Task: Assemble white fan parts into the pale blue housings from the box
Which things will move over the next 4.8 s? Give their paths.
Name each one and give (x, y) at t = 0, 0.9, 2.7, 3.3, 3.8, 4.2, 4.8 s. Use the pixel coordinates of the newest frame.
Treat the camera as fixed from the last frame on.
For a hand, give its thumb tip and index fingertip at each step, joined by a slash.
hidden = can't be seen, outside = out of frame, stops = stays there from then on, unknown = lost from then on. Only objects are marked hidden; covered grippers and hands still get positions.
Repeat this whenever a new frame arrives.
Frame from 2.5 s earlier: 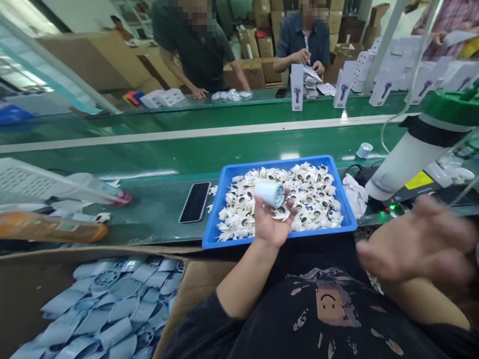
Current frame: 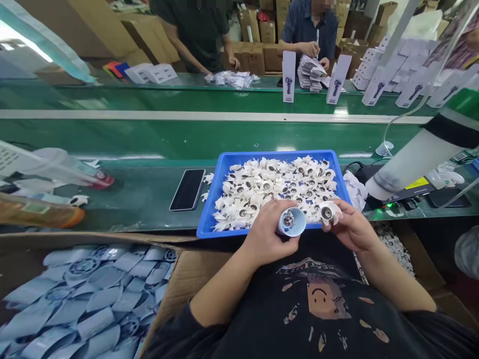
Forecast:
translucent dispenser with green cap: (419, 152) (419, 152) hidden (405, 192) (442, 159) (434, 165) (409, 174)
pale blue fan housing: (291, 221) (302, 216) (302, 145) stops
pale blue fan housing: hidden hidden hidden (209, 218) (342, 244) (343, 247) (281, 238)
white fan impeller: (328, 212) (317, 210) hidden hidden hidden hidden hidden
left hand: (300, 232)/(300, 207) (309, 227)/(308, 203) unknown
right hand: (331, 216)/(324, 212) (314, 234)/(309, 220) unknown

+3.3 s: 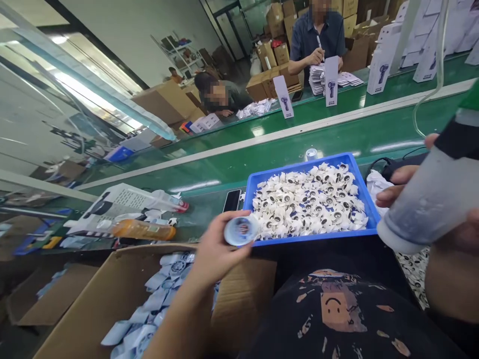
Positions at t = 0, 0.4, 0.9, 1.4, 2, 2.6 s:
translucent dispenser with green cap: (438, 189) (466, 146) (461, 154) (440, 166) stops
pale blue fan housing: (241, 231) (362, 255) (362, 258) (303, 247) (289, 229) (304, 231)
left hand: (246, 238)/(242, 216) (395, 280)/(374, 245) (396, 285)/(379, 247) (316, 267)/(309, 237) (303, 245)/(290, 219) (316, 236)/(308, 217)

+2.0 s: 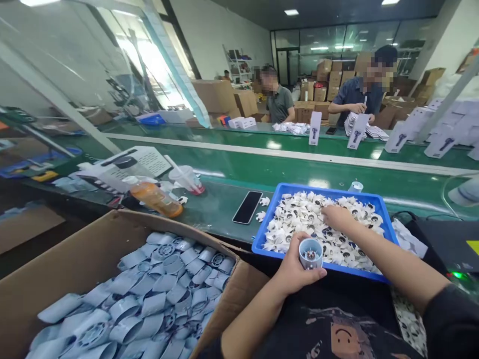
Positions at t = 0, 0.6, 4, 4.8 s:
pale blue fan housing: (311, 253) (328, 259) hidden hidden
left hand: (326, 275)/(310, 242) (340, 270)/(335, 247) outside/(200, 331) (186, 278)/(178, 278)
right hand: (319, 217)/(321, 213) (341, 259)/(335, 249) unknown

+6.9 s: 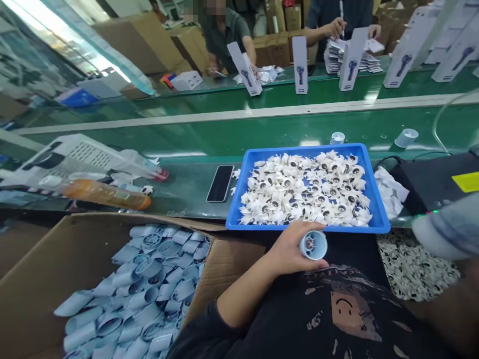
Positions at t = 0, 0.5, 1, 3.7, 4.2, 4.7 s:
translucent dispenser with green cap: hidden hidden (432, 133) hidden outside (468, 183)
pale blue fan housing: (314, 245) (250, 247) (253, 216) (326, 137) stops
left hand: (332, 271)/(328, 229) (294, 261)/(285, 225) (291, 227)/(274, 199) unknown

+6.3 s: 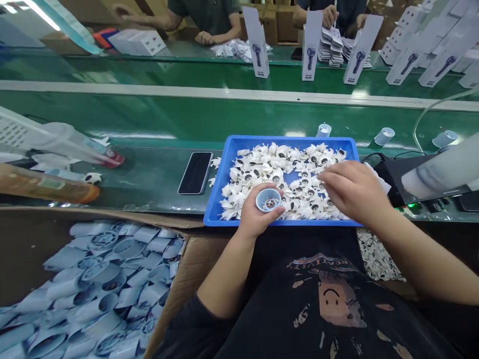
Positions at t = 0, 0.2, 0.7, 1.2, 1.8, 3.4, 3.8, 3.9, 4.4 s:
translucent dispenser with green cap: (445, 172) (445, 172) (445, 172) (445, 172) (445, 172) (445, 172) (445, 172) outside (450, 182)
pale blue fan housing: (268, 200) (265, 205) (263, 205) (297, 217) (314, 212) (314, 130) stops
white fan impeller: hidden hidden (322, 179) (315, 213) (306, 219) hidden hidden hidden hidden
left hand: (286, 209)/(274, 188) (290, 210)/(279, 190) (289, 213)/(277, 190) (311, 233)/(307, 202) (312, 232)/(308, 202) unknown

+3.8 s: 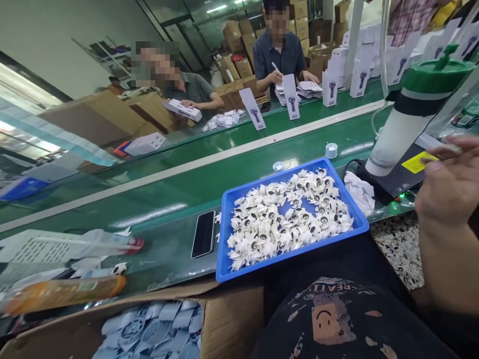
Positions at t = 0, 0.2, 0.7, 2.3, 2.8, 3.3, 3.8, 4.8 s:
translucent dispenser with green cap: (408, 120) (415, 134) (397, 171) (405, 145) stops
pale blue fan housing: hidden hidden (227, 279) (254, 237) (264, 233) (254, 233) (297, 253) (260, 165)
white fan impeller: hidden hidden hidden hidden hidden (296, 211) (313, 243) hidden
right hand: (425, 160)/(446, 143) (418, 145)/(460, 85) (420, 170)/(372, 137) (299, 216)/(294, 207) (292, 197)/(292, 190) (290, 213)/(294, 211) (314, 251)/(310, 240) (380, 249)/(372, 253)

